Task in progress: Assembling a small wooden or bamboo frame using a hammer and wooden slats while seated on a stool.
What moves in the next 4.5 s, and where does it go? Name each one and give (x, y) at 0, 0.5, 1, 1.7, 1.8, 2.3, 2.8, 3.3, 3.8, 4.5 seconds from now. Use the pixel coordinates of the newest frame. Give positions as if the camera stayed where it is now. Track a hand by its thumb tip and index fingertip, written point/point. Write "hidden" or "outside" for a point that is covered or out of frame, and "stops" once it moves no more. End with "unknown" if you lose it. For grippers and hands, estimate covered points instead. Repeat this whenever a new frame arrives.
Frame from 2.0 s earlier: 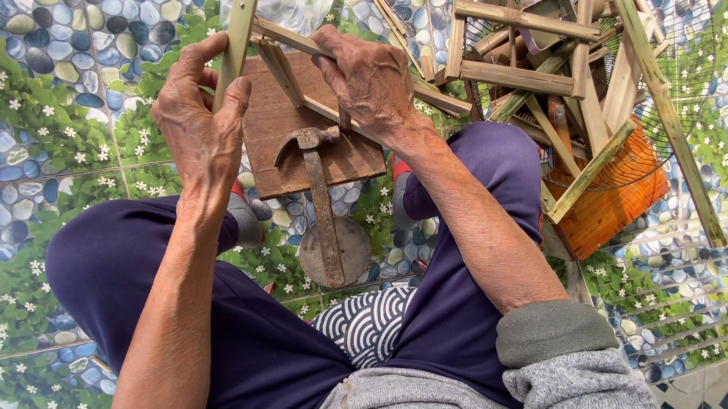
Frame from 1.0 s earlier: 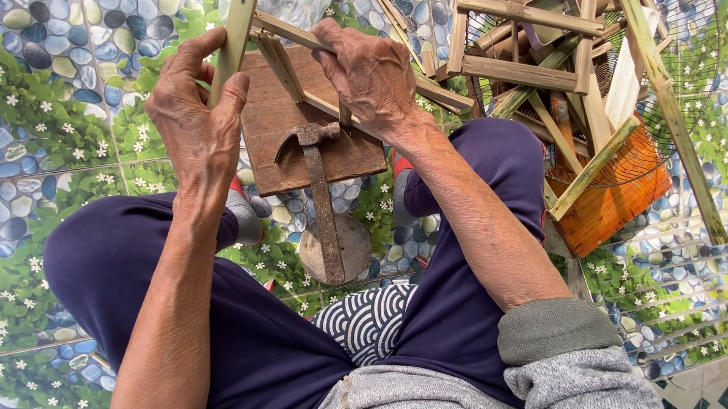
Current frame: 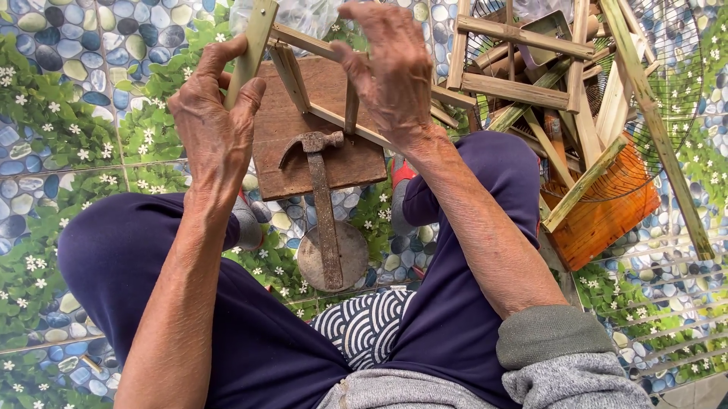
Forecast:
claw hammer: (322, 195) (322, 195) (322, 195) (322, 195) (322, 195) (321, 193) (332, 197) (353, 228) (372, 88) (341, 60)
flat bamboo slat: (239, 85) (240, 82) (244, 80) (242, 82) (243, 81) (243, 77) (242, 76) (220, 113) (221, 120) (218, 122)
right hand: (336, 40)/(346, 12) (361, 40)/(376, 14) (351, 72)/(357, 49) (352, 77)/(352, 64) (336, 112)/(336, 104) (304, 201)/(325, 161) (319, 199)/(328, 168) (335, 232)/(340, 187) (343, 79)/(346, 51) (303, 38)/(301, 2)

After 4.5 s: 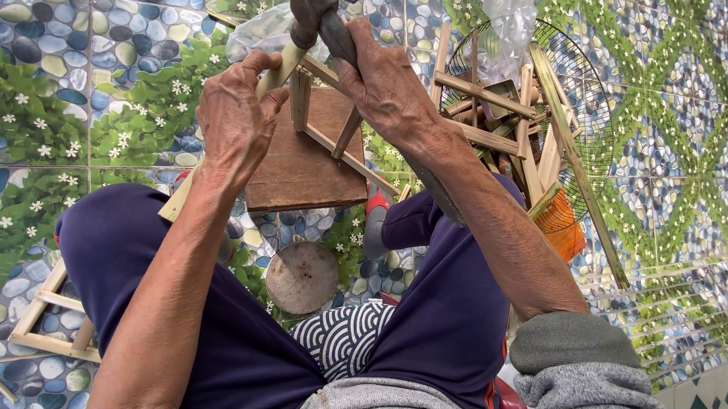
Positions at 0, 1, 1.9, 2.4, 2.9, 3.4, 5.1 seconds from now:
claw hammer: (364, 85) (363, 85) (357, 88) (361, 83) (380, 91) (415, 115) hidden
right hand: (333, 65)/(334, 38) (334, 63)/(334, 27) (333, 64)/(328, 28) (333, 61)/(331, 26) (344, 62)/(350, 40) (377, 68)/(378, 53) unknown

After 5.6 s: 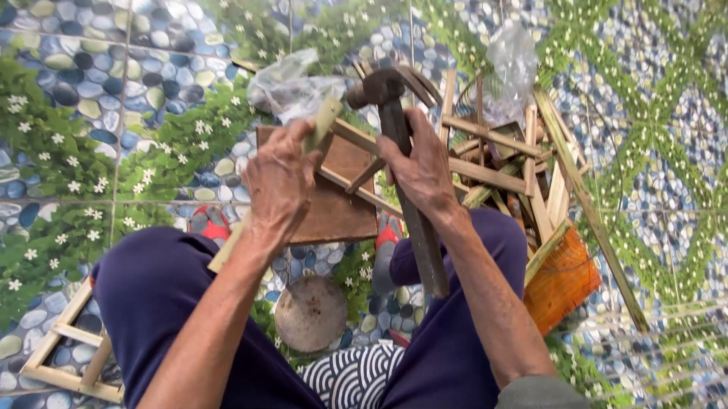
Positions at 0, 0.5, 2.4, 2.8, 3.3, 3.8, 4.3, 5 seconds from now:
claw hammer: (405, 165) (393, 166) (389, 127) (406, 124) (431, 213) (326, 230) (345, 209) (345, 209)
flat bamboo slat: (276, 184) (289, 192) (276, 179) (276, 177) (304, 152) (299, 153) (305, 152) (308, 178)
ladder-shaped bamboo frame: (366, 173) (359, 162) (377, 176) (380, 178) (387, 169) (380, 173) (378, 175) (382, 166)
left hand: (316, 154)/(311, 135) (324, 161)/(319, 128) (316, 149)/(313, 127) (316, 150)/(314, 130) (322, 145)/(315, 127) (318, 144)/(310, 126) (318, 145)/(316, 126) (329, 133)/(323, 136)
right hand: (381, 136)/(390, 124) (374, 146)/(383, 137) (364, 121)/(374, 101) (378, 108)/(387, 81) (398, 195)/(395, 187) (301, 225)/(296, 197) (343, 165)/(359, 142) (372, 159)/(370, 144)

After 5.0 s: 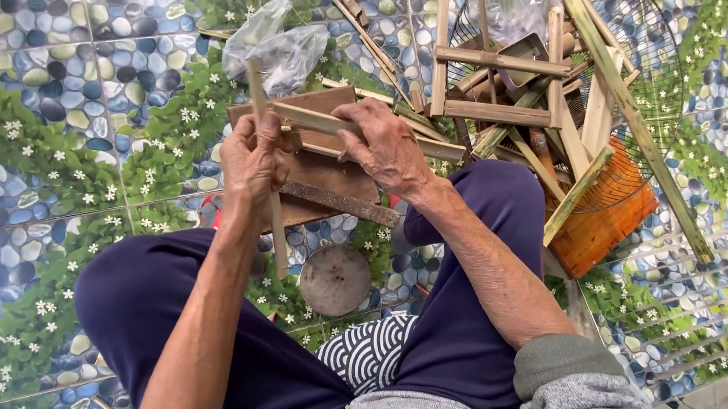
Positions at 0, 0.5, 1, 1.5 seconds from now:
flat bamboo slat: (268, 168) (254, 154) stops
right hand: (337, 131)/(333, 112) (336, 153)/(330, 115) (336, 144)/(330, 109) (341, 125)/(330, 120)

